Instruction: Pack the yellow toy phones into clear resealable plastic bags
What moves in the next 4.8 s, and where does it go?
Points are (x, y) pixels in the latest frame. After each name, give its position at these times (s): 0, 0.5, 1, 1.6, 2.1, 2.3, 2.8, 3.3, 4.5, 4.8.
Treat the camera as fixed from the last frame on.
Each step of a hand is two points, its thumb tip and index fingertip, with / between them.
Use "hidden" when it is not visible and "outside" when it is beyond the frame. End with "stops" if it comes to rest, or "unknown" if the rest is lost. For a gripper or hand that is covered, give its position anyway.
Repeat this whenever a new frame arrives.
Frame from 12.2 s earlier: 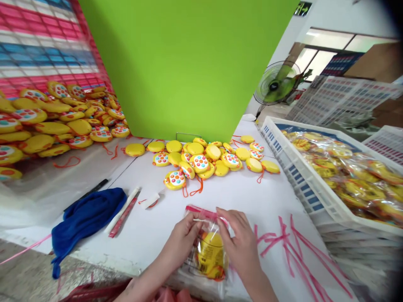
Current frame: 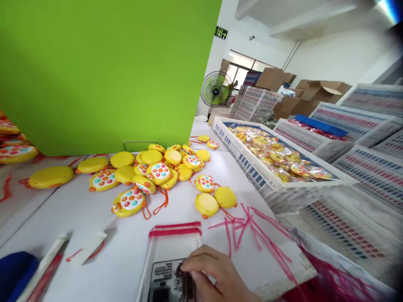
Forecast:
yellow toy phone: (207, 204) (207, 204) (193, 224) (195, 225) (179, 242) (176, 263) (172, 268) (172, 284) (181, 285) (181, 296)
clear plastic bag: (173, 273) (177, 284) (177, 275) (178, 294) (179, 300) outside outside outside (183, 270) (181, 288)
pink adhesive backing strip: (175, 232) (176, 237) (170, 244) (175, 248) hidden hidden hidden (185, 251) (181, 242) (193, 236)
right hand: (195, 273)/(181, 272) (220, 231)/(211, 224) (192, 230)/(185, 217) (202, 225)/(199, 206) (182, 232)/(174, 222) (177, 245)/(166, 240) (190, 259)/(186, 256) (191, 254)/(193, 276) (199, 239)/(197, 223) (183, 250)/(170, 238)

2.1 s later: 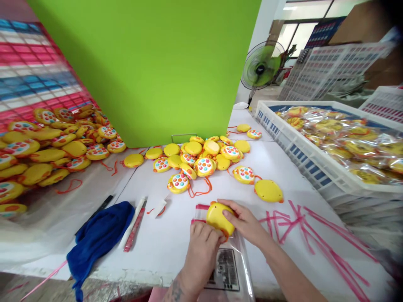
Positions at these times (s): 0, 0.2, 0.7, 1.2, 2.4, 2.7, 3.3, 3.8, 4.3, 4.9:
yellow toy phone: (220, 219) (218, 234) (215, 236) (215, 247) (223, 250) (224, 255) (225, 254) (222, 253) (227, 250) (286, 174)
clear plastic bag: (220, 261) (222, 263) (220, 264) (220, 266) (224, 241) (223, 250) (225, 251) (222, 251) (227, 248) (286, 175)
pink adhesive backing strip: hidden hidden hidden (226, 226) (222, 219) (233, 218) (253, 216) (260, 220) hidden hidden
left hand: (220, 236)/(224, 237) (217, 233)/(222, 232) (216, 237)/(219, 237) (217, 248)/(217, 249) (210, 224)/(214, 228) (216, 226)/(220, 218) (209, 222)/(213, 218) (210, 222)/(211, 228) (207, 227)/(212, 230) (217, 236)/(217, 236)
right hand: (223, 212)/(215, 203) (219, 220)/(209, 215) (230, 235)/(226, 232) (231, 231)/(233, 249) (239, 221)/(236, 208) (224, 225)/(214, 212) (271, 218)/(268, 214) (262, 218)/(256, 211) (246, 224)/(243, 226) (316, 186)/(328, 174)

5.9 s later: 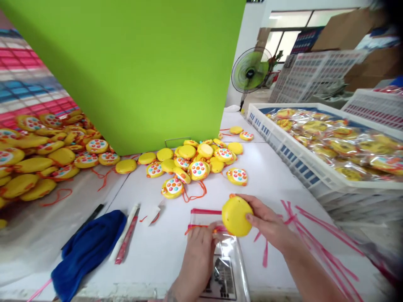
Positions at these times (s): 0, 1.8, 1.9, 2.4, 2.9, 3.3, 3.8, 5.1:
yellow toy phone: (237, 216) (224, 258) (221, 261) (227, 275) (225, 258) (224, 258) (224, 257) (253, 190)
clear plastic bag: (220, 264) (228, 258) (222, 262) (231, 279) (226, 259) (223, 259) (224, 258) (254, 191)
pink adhesive backing strip: (211, 228) (216, 224) (210, 225) (219, 225) (275, 217) (248, 206) (251, 278) (251, 278)
left hand: (213, 239)/(217, 225) (208, 229)/(211, 226) (210, 230)/(213, 223) (217, 237)/(224, 232) (205, 230)/(206, 224) (205, 231)/(207, 231) (204, 230)/(206, 232) (209, 238)/(206, 246)
right hand: (245, 213)/(236, 197) (228, 224)/(218, 211) (220, 228)/(210, 216) (218, 222)/(212, 211) (278, 197)/(283, 191) (241, 210)/(238, 199) (245, 205)/(241, 202) (276, 186)/(274, 189)

